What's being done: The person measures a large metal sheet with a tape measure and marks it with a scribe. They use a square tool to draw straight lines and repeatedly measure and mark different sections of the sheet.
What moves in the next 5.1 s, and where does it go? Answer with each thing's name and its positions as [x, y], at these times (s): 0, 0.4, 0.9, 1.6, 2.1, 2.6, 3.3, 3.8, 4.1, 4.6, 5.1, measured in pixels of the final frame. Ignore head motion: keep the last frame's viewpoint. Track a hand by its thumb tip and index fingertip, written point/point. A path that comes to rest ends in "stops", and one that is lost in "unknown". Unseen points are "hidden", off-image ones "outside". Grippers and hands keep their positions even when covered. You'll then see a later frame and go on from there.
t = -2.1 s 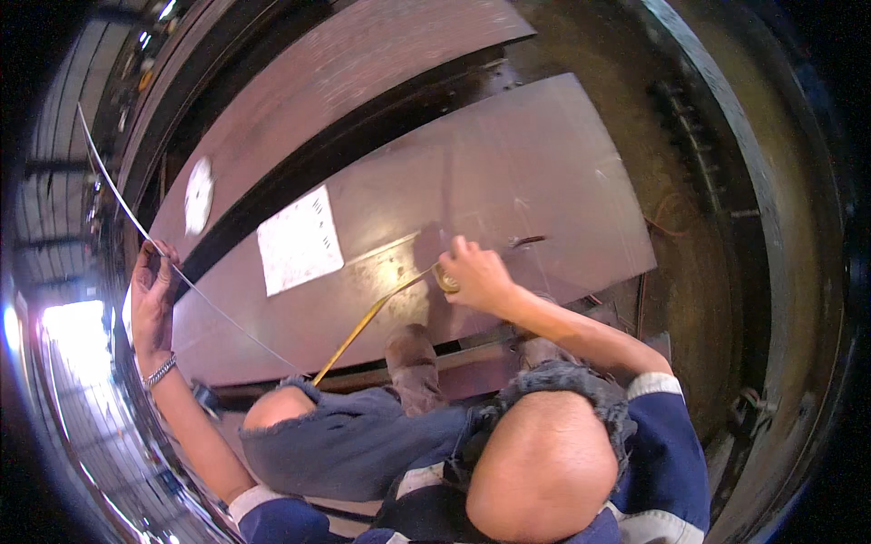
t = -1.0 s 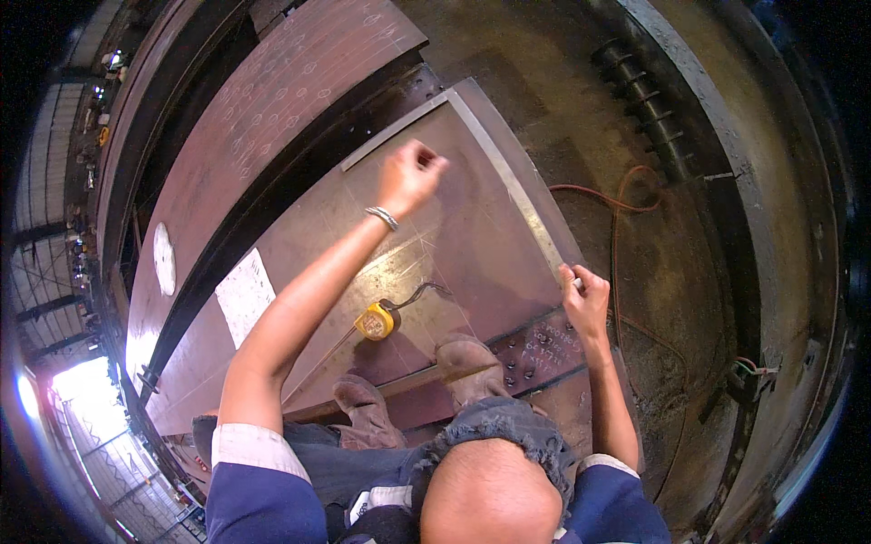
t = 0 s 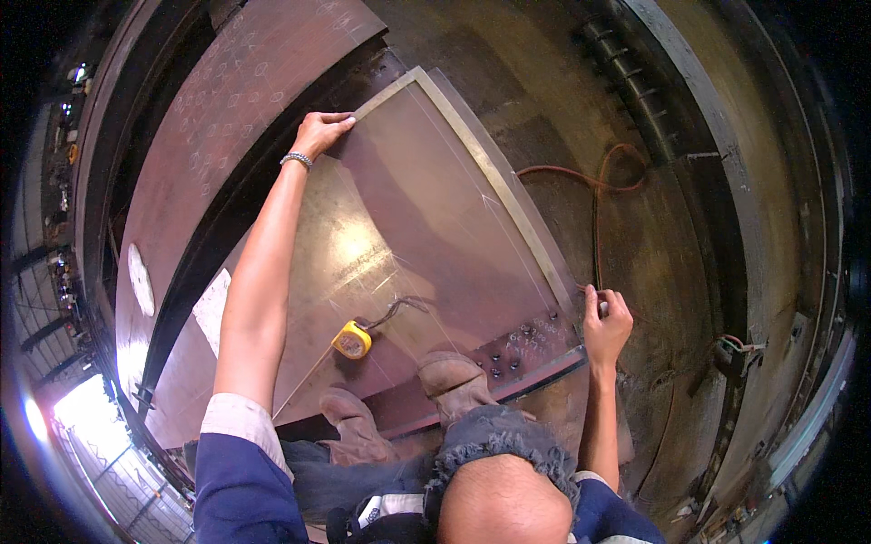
L-shaped steel square: [479, 155] [497, 160] [498, 166] [495, 163] [495, 164] [493, 163] [483, 163] [485, 164] [490, 163] [492, 146] [433, 72]
white soapstone marking stick: [603, 307] [619, 325] [612, 326] [604, 323] [603, 321] [602, 320] [609, 318] [614, 317] [608, 259] [472, 84] [444, 68]
right hand: [592, 288]/[597, 296] [611, 307]/[612, 318] [603, 306]/[604, 318] [596, 305]/[596, 317] [595, 301]/[594, 314] [593, 302]/[592, 313] [599, 302]/[602, 309] [602, 302]/[606, 306] [601, 266]/[605, 256] [480, 90]/[485, 92] [455, 90]/[457, 85]

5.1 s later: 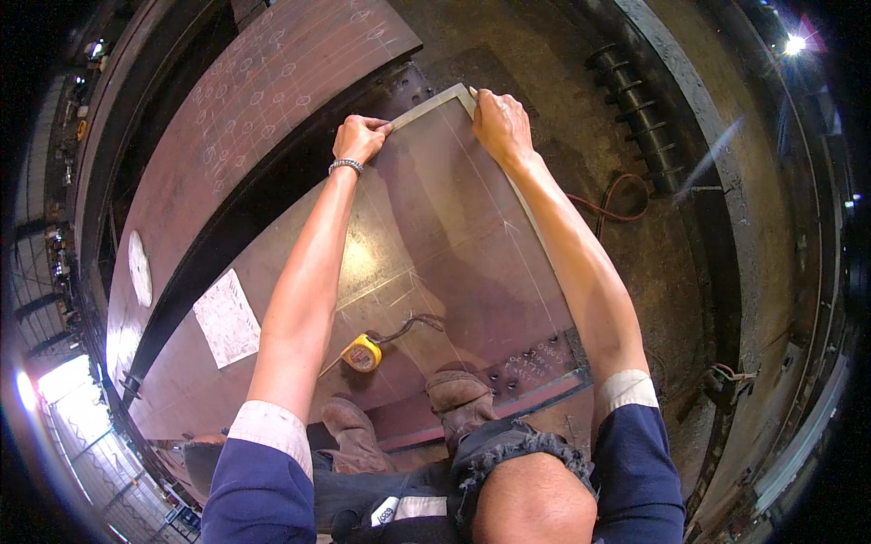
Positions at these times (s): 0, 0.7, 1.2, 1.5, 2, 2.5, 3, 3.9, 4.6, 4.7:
L-shaped steel square: [460, 92] [514, 182] [515, 181] [519, 188] [518, 202] [273, 273] [178, 354] [222, 348] [225, 374] [225, 374]
yellow tape measure: [362, 355] [362, 355] [362, 355] [362, 355] [362, 355] [362, 355] [362, 355] [379, 361] [668, 342] [669, 343]
white soapstone marking stick: [474, 91] [475, 96] [550, 227] [583, 310] [582, 325] [461, 336] [346, 289] [351, 333] [682, 299] [684, 301]
left hand: [390, 127]/[386, 125] [388, 125]/[382, 123] [387, 123]/[380, 121] [386, 122]/[380, 120] [376, 122]/[370, 121] [153, 241]/[145, 239] [188, 430]/[194, 428] [246, 402]/[242, 399] [286, 355]/[281, 344] [281, 341]/[273, 324]
right hand: [483, 114]/[484, 109] [485, 122]/[486, 118] [567, 260]/[569, 251] [597, 334]/[595, 321] [588, 346]/[582, 332] [485, 361]/[477, 353] [368, 315]/[352, 306] [390, 377]/[367, 349] [662, 359]/[678, 316] [663, 361]/[679, 318]

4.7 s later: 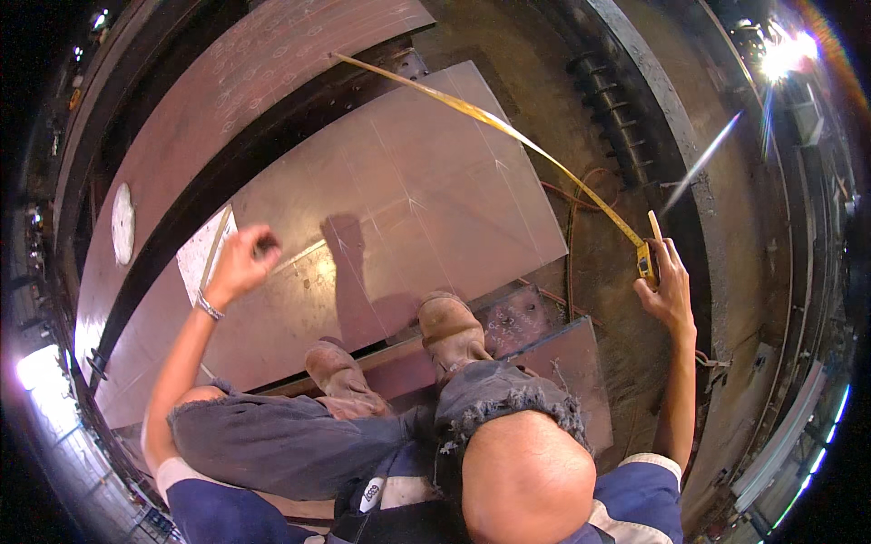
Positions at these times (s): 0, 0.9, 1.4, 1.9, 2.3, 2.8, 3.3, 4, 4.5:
yellow tape measure: [646, 262] [672, 255] [590, 284] [574, 295] stops
white soapstone marking stick: [655, 226] [691, 233] [606, 266] [590, 280] stops
left hand: [278, 258]/[273, 240] [366, 209]/[368, 201] [443, 154]/[440, 150] [458, 154]/[456, 149] [442, 164]/[443, 158] stops
right hand: [643, 281]/[652, 242] [663, 259]/[681, 240] [581, 283]/[597, 274] [564, 294]/[576, 288] stops

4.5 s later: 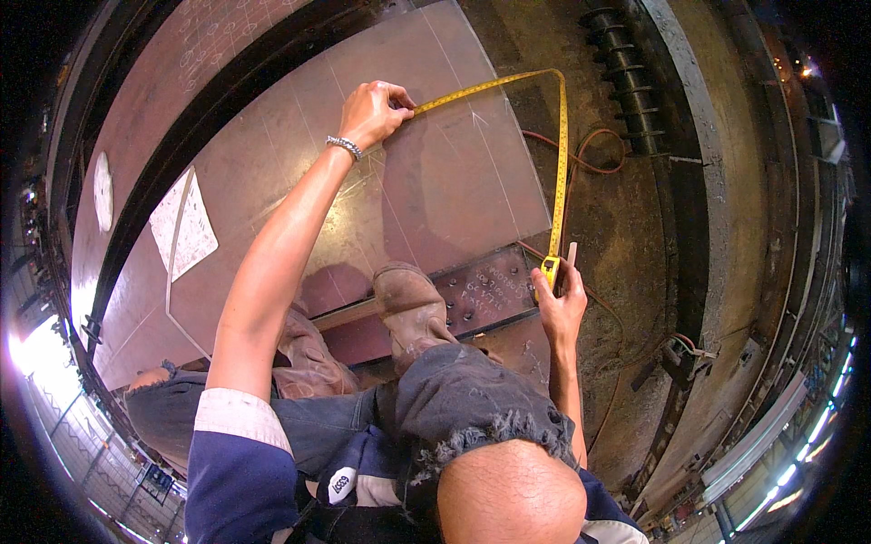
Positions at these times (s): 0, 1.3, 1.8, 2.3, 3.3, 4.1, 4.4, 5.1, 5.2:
yellow tape measure: [550, 271] [548, 272] [549, 271] [546, 272] [274, 187] [230, 253] [192, 292] [121, 390] [134, 405]
white soapstone marking stick: [572, 253] [570, 253] [571, 253] [568, 254] hidden hidden hidden [96, 378] [112, 395]
left hand: [407, 113]/[408, 107] [408, 111]/[407, 106] [407, 112]/[407, 105] [409, 113]/[407, 106] [102, 225]/[97, 217] [133, 347]/[128, 347] [126, 381]/[120, 378] [157, 437]/[146, 433] [156, 437]/[144, 431]
right hand: [536, 273]/[556, 262] [535, 273]/[555, 262] [535, 272]/[556, 262] [533, 273]/[554, 263] [471, 178]/[466, 154] [421, 150]/[422, 148] [355, 179]/[368, 153] [122, 405]/[111, 372] [139, 419]/[128, 390]

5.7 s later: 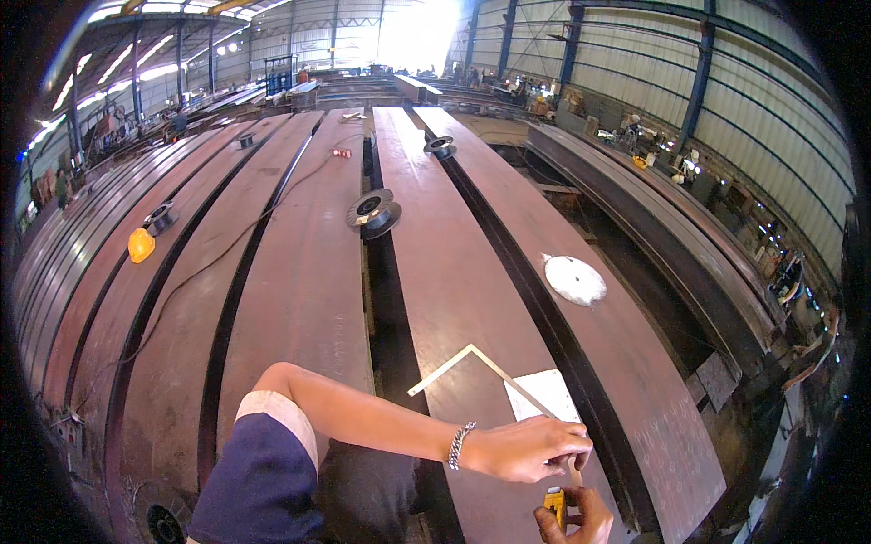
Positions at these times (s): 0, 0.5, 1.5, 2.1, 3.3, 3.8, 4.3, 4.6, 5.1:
yellow tape measure: [555, 509] [573, 502] [582, 497] [575, 505] [576, 501] [579, 502] [581, 502] [583, 500] [587, 497]
white soapstone marking stick: [574, 475] [595, 467] [603, 463] [600, 464] [599, 463] [601, 463] [602, 462] [606, 460] [611, 459]
left hand: [564, 475]/[574, 463] [558, 476]/[569, 468] [554, 492]/[584, 470] [565, 500]/[571, 471] [576, 490]/[571, 461] [577, 489]/[571, 462] [579, 488]/[576, 463] [581, 486]/[577, 463] [596, 468]/[588, 455]
right hand: [541, 513]/[562, 495] [559, 510]/[581, 488] [566, 506]/[590, 483] [550, 511]/[584, 482] [561, 506]/[584, 487] [565, 505]/[588, 483] [565, 505]/[588, 483] [568, 503]/[592, 481] [572, 502]/[596, 479]

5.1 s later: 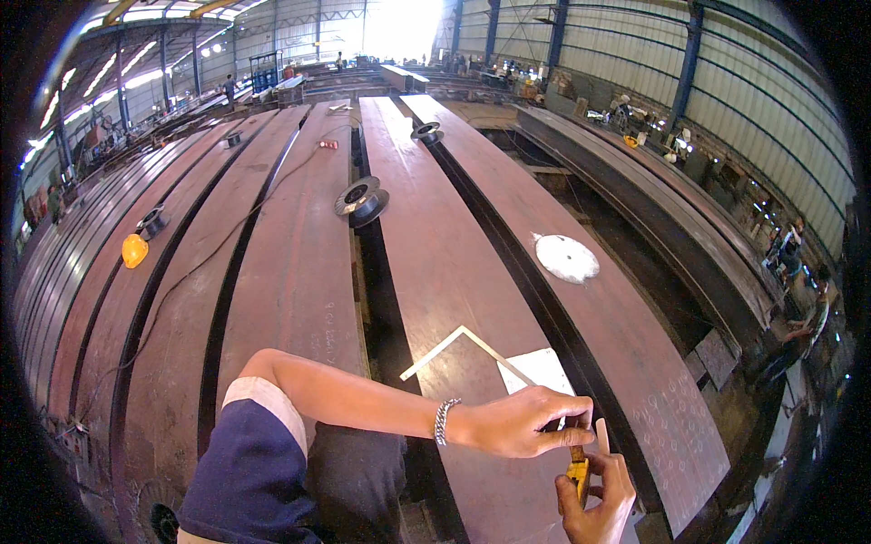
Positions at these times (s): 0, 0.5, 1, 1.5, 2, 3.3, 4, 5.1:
L-shaped steel square: [501, 360] [501, 360] [501, 360] [501, 360] [501, 360] [503, 362] [508, 369] [535, 376]
yellow tape measure: [578, 477] [577, 482] [568, 498] [551, 452] [508, 401] [406, 216] [555, 206] [548, 252]
white soapstone marking stick: [602, 437] [600, 439] [599, 446] [582, 406] [535, 355] hidden hidden [618, 456]
left hand: [586, 445]/[578, 432] [585, 458]/[578, 442] [574, 475]/[566, 455] [500, 502]/[575, 429] [507, 438]/[543, 381] [436, 238]/[415, 219] [571, 233]/[546, 209] [551, 263]/[551, 259]
right hand: [562, 482]/[587, 457] [563, 486]/[585, 461] [550, 500]/[584, 469] [530, 458]/[563, 425] [510, 388]/[529, 378] [531, 408]/[541, 400] [531, 404]/[538, 398] [616, 456]/[617, 465]

